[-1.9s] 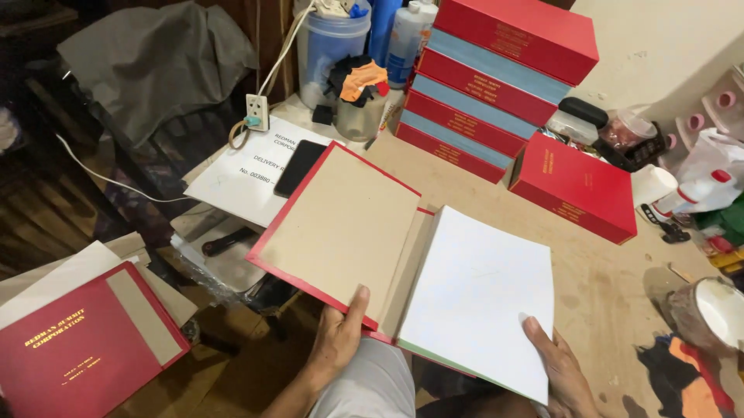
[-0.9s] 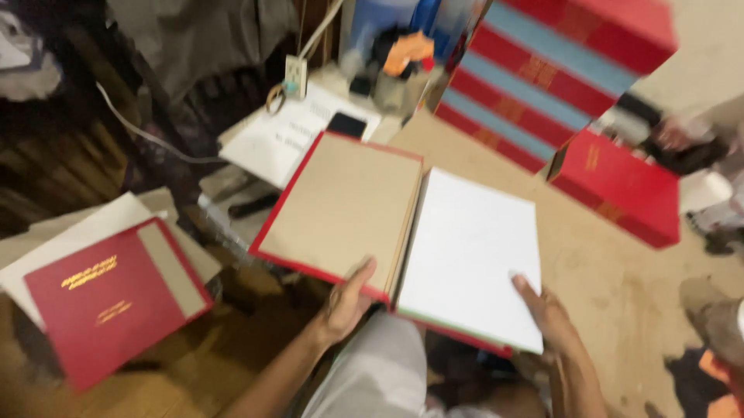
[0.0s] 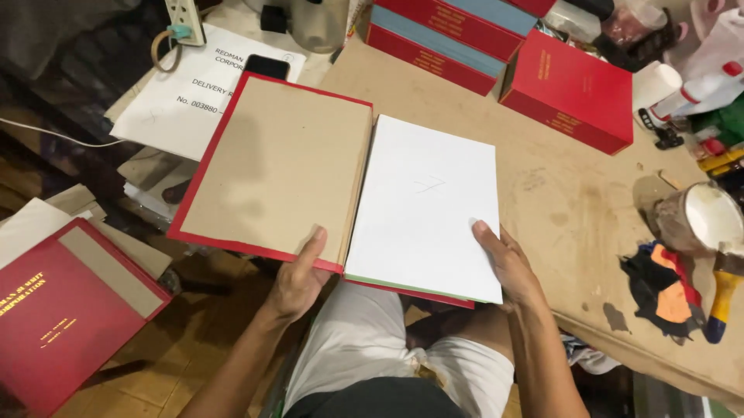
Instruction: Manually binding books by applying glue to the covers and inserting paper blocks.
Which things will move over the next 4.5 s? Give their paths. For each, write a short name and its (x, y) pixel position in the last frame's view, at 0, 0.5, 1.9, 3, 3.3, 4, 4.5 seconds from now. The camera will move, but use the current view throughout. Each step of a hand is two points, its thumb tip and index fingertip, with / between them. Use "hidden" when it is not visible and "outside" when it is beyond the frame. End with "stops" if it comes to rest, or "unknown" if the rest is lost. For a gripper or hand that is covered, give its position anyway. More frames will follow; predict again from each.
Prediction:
red hardcover book case with gold lettering: (296, 180) (299, 185) (442, 208) (562, 277) (638, 346) (585, 230) (568, 235)
thin white paper block with green edges: (427, 207) (437, 211) hidden (636, 275) (668, 324) (666, 169) (658, 154)
left hand: (320, 245)/(329, 233) (310, 240)/(327, 226) (472, 330)/(487, 272) unknown
right hand: (473, 219)/(468, 216) (484, 225)/(483, 217) (533, 289)/(487, 283) (603, 381)/(595, 346) outside/(739, 394) (720, 348)/(702, 286) (653, 375)/(609, 381)

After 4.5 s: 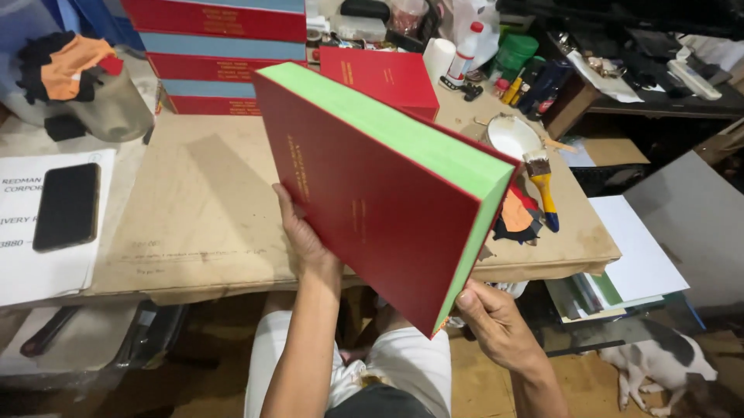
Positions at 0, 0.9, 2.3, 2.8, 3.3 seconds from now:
red hardcover book case with gold lettering: (366, 215) (379, 217) (475, 237) (463, 240) (466, 222)
thin white paper block with green edges: (389, 128) (402, 140) (471, 199) (457, 198) (510, 163)
left hand: (276, 185)/(309, 169) (293, 192)/(318, 176) (367, 264)/(326, 229) (356, 256)/(322, 235) (321, 201)/(319, 191)

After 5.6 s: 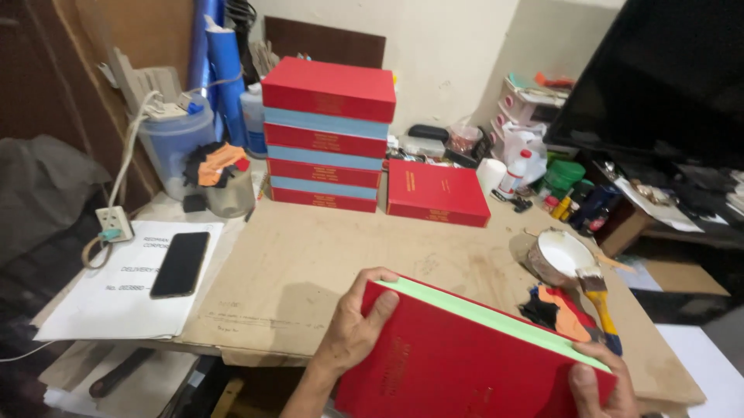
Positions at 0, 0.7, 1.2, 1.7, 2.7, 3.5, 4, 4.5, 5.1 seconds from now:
red hardcover book case with gold lettering: (465, 366) (406, 353) (422, 305) (405, 286) (410, 294) stops
thin white paper block with green edges: (494, 322) hidden hidden hidden (411, 357) stops
left hand: (393, 294)/(391, 276) (459, 281)/(457, 274) (463, 250)/(446, 248) (429, 251)/(429, 231) (424, 277)/(425, 259) (403, 268)/(404, 256) (412, 265)/(412, 256) (414, 269)/(414, 261) (386, 364)/(385, 326)

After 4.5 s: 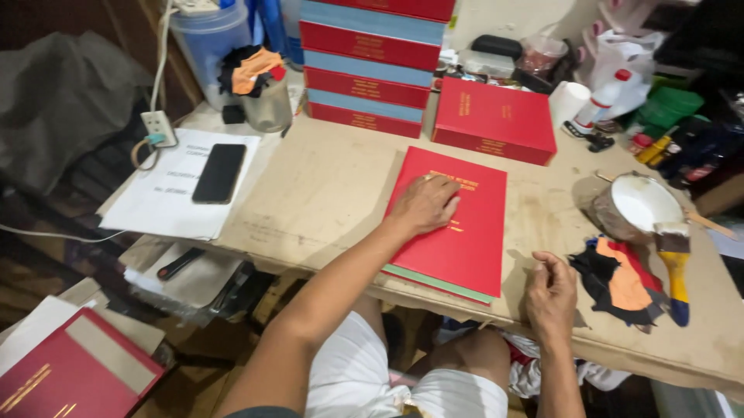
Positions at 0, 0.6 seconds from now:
left hand: (455, 199)/(457, 190) (411, 287)/(415, 251)

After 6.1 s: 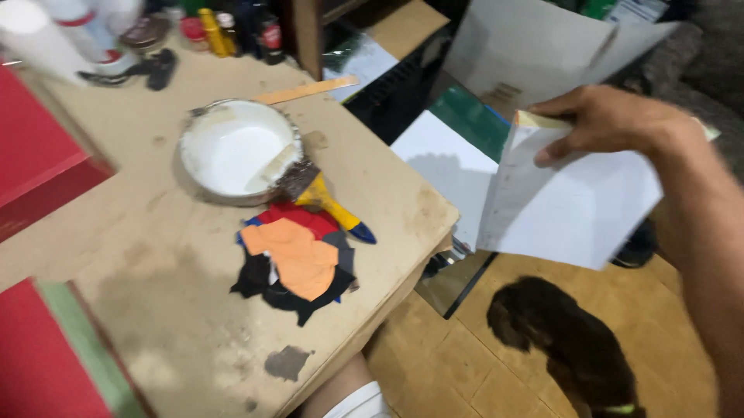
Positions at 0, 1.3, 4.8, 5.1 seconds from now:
thin white paper block with green edges: (575, 197) (472, 167) hidden hidden
left hand: outside/(106, 389) (149, 371)/(127, 332) outside outside
right hand: (547, 157)/(532, 109) (526, 160)/(533, 170) (316, 308)/(316, 298) (308, 299)/(307, 292)

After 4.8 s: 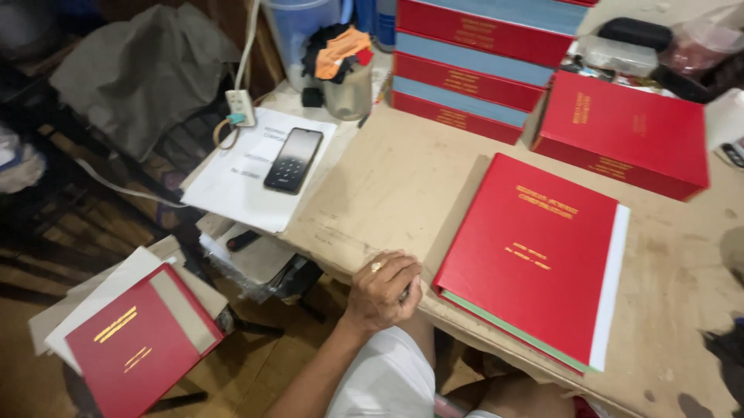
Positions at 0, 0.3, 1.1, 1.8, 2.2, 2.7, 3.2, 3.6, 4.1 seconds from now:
red hardcover book case with gold lettering: (529, 253) (529, 253) (529, 253) (538, 246) (450, 171) (404, 193) (402, 205) stops
left hand: (421, 275)/(421, 268) (418, 273)/(417, 269) (406, 260)/(408, 243) (482, 311)/(472, 266) (440, 266)/(439, 281) (339, 226)/(298, 202) (306, 179)/(269, 146) (313, 165)/(284, 141) (314, 165)/(285, 140)
right hand: (704, 415)/(693, 407) (657, 393)/(649, 387) (671, 335)/(675, 324) (693, 350)/(692, 337) (694, 348)/(695, 341) (687, 352)/(685, 348) (679, 352)/(672, 345) (677, 352)/(670, 345) (683, 351)/(677, 345)

